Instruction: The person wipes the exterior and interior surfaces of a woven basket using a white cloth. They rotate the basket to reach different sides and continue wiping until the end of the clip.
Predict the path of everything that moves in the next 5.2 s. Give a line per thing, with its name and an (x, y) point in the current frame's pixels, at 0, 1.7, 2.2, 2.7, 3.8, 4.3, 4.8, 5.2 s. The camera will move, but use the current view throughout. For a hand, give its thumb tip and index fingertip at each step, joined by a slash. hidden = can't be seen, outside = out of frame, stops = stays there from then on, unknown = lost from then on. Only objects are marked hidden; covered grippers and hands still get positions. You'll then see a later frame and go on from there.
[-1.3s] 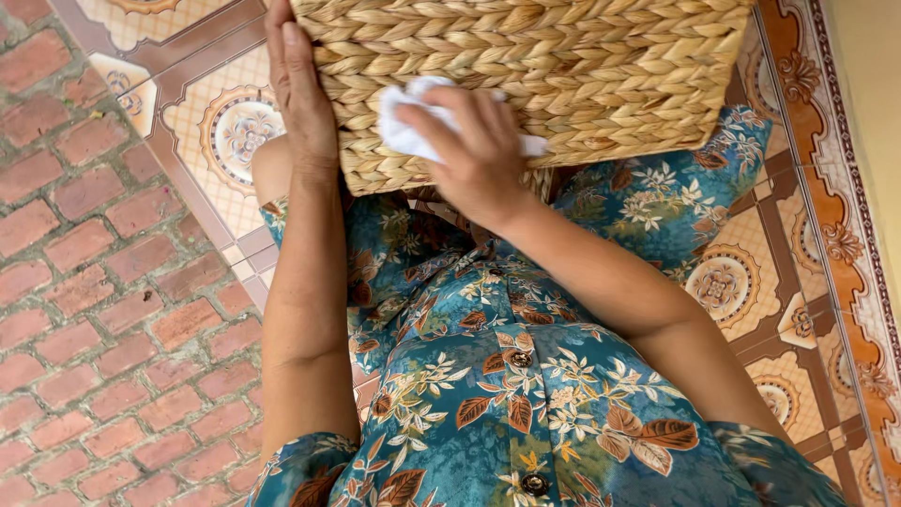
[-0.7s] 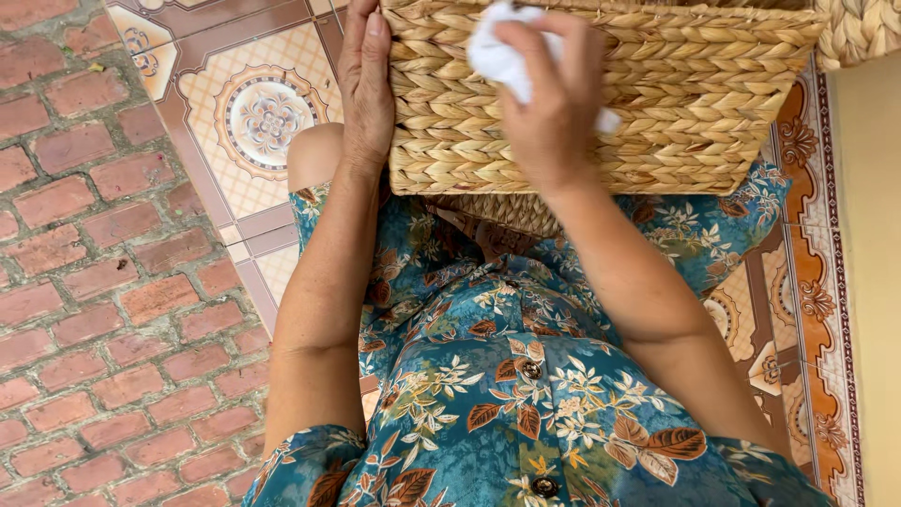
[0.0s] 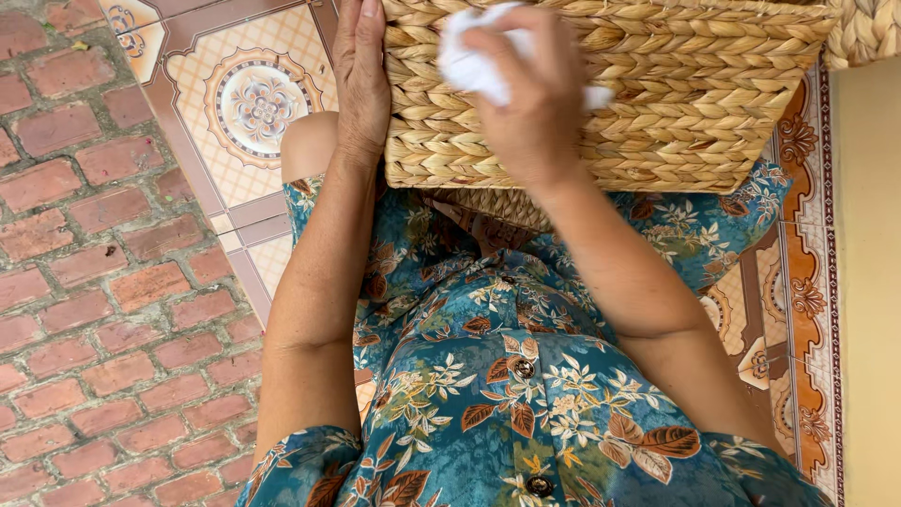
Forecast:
woven basket with handle cutouts: (591, 92) hidden hidden (555, 128) (524, 96) (447, 62) (353, 20) (370, 8)
white cloth: (481, 54) (574, 176) (498, 183) (459, 177) (707, 179) (714, 184) (540, 216) (524, 101)
narrow woven basket: (500, 208) (500, 208) (500, 208) (500, 208) (500, 208) (500, 208) (540, 102) (513, 91)
right hand: (471, 71)/(467, 44) (554, 180)/(546, 174) (489, 190)/(484, 189) (447, 200)/(449, 189) (705, 196)/(713, 174) (704, 187)/(724, 166) (530, 193)/(536, 177) (525, 51)/(523, 34)

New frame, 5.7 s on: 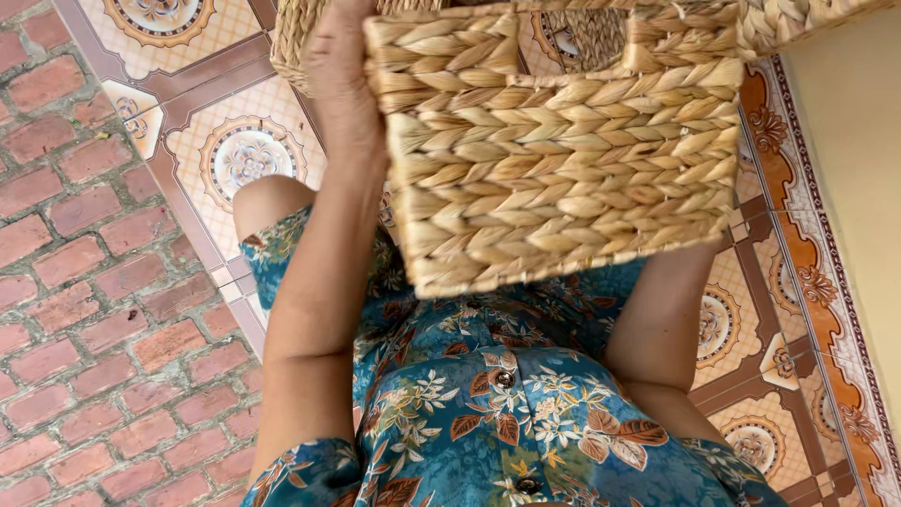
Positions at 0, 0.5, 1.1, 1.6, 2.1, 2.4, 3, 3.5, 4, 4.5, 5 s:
woven basket with handle cutouts: (560, 148) (504, 160) (504, 164) (502, 166) (512, 175) (507, 179) (500, 183) (493, 181) (498, 186) stops
white cloth: (556, 126) (646, 127) (413, 188) (482, 147) (511, 144) (462, 155) (538, 117) (439, 196) (542, 191) (549, 206) (593, 196)
left hand: (349, 14)/(369, 36) (343, 52)/(354, 91) (393, 91)/(407, 103) (386, 94)/(405, 102) (386, 109)/(407, 130) (393, 112)/(393, 139) (380, 109)/(380, 139) (376, 106)/(389, 118) (376, 117)/(379, 137) stops
right hand: (684, 123)/(683, 94) (620, 126)/(634, 99) (410, 205)/(405, 167) (471, 159)/(473, 132) (497, 146)/(505, 116) (461, 171)/(446, 153) (540, 129)/(539, 99) (429, 225)/(415, 204) (513, 208)/(506, 200) (515, 231)/(500, 232) (563, 219)/(551, 214)

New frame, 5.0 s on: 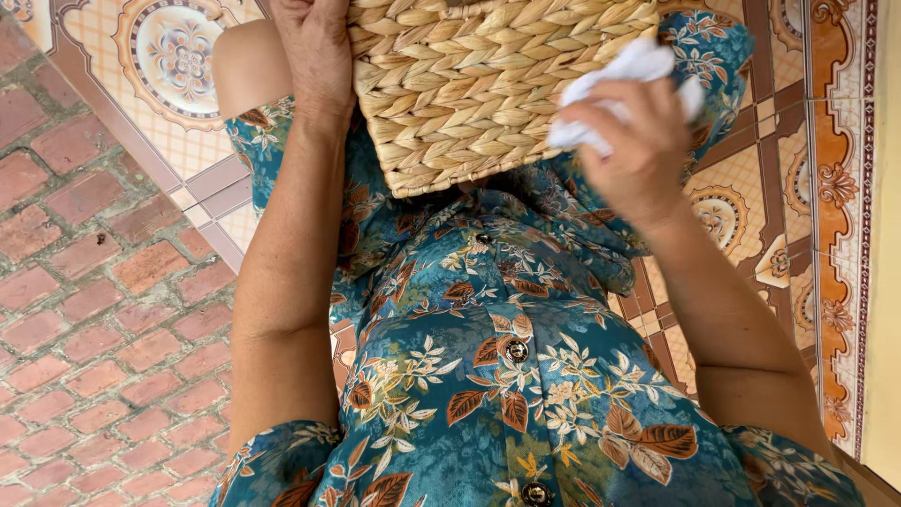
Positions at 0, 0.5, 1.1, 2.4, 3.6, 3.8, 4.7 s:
woven basket with handle cutouts: (504, 77) (491, 73) (507, 53) (502, 49) (431, 87) (466, 58) outside
white cloth: (619, 90) (581, 86) (612, 27) (611, 6) (618, 39) (657, 45) outside
left hand: outside/(350, 6) outside outside outside outside outside outside
right hand: (580, 120)/(567, 115) (544, 112)/(533, 105) (571, 56)/(556, 38) (586, 33)/outside (629, 21)/outside (684, 7)/outside outside

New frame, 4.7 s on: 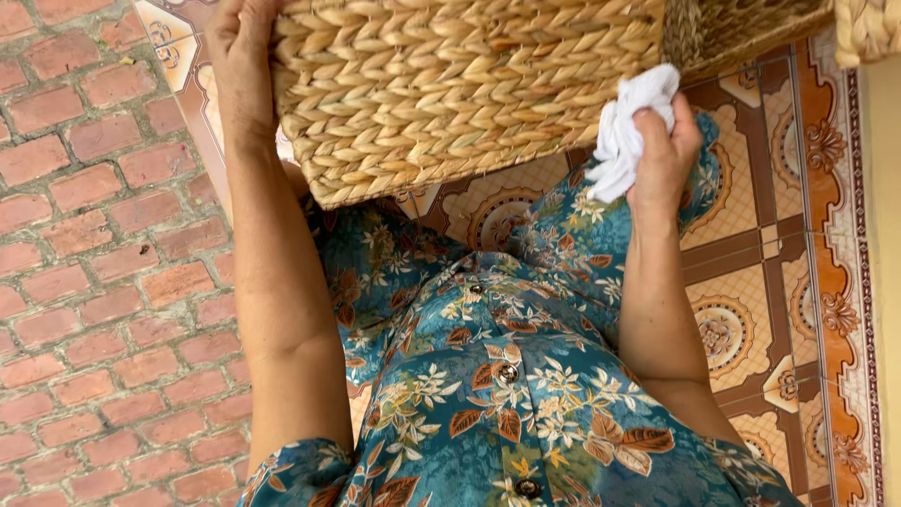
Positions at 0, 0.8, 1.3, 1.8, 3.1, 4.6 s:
woven basket with handle cutouts: (465, 85) (469, 74) (461, 87) (290, 90) (471, 86) (486, 81)
white cloth: (626, 130) (466, 42) (666, 50) (562, 69) (603, 170) (701, 38)
left hand: outside/(275, 1) outside/(287, 8) outside/(271, 23) (47, 75)/(93, 115) outside/(245, 24) outside/(298, 6)
right hand: (646, 107)/(648, 78) (472, 47)/(460, 21) (673, 21)/outside (562, 26)/(563, 22) (624, 130)/(620, 111) (701, 15)/outside

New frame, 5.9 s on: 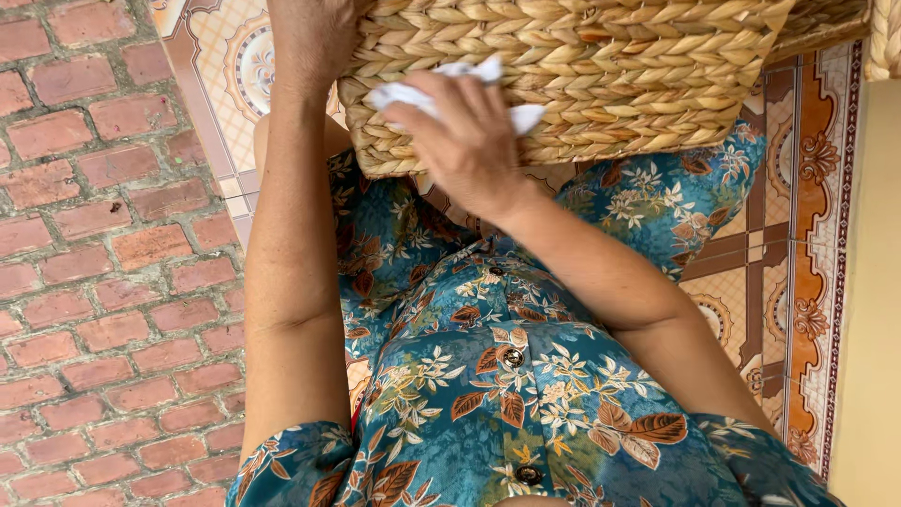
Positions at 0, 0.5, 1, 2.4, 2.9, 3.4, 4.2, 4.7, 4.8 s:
woven basket with handle cutouts: hidden hidden hidden (519, 75) (523, 72) (525, 72) (557, 55) (563, 47) (563, 47)
white cloth: (443, 93) (494, 130) (637, 117) hidden (733, 63) (720, 108) (734, 100) (730, 91) (730, 90)
right hand: (421, 121)/(407, 107) (466, 152)/(454, 140) (622, 139)/(615, 124) unknown

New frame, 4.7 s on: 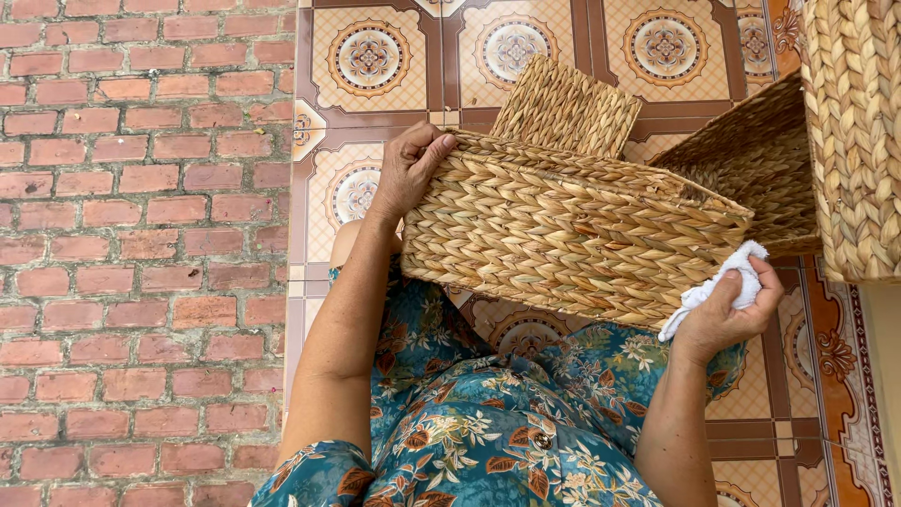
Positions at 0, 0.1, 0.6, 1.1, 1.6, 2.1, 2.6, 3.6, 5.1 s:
woven basket with handle cutouts: (574, 230) (575, 230) (572, 227) (570, 229) (567, 228) (563, 228) (561, 231) (554, 233) (541, 252)
white cloth: (718, 286) (718, 285) (718, 285) (715, 286) (713, 285) (711, 286) (710, 287) (682, 222) (698, 290)
left hand: (451, 138)/(446, 149) (450, 137)/(444, 150) (448, 136)/(442, 148) (447, 136)/(440, 147) (445, 135)/(438, 147) (441, 136)/(428, 152) (440, 136)/(428, 152) (439, 142)/(428, 155) (431, 140)/(422, 155)
right hand: (736, 276)/(750, 260) (736, 275)/(750, 259) (736, 275)/(750, 259) (732, 274)/(747, 259) (729, 274)/(745, 260) (726, 274)/(741, 261) (726, 276)/(739, 263) (664, 224)/(675, 212) (697, 304)/(692, 288)

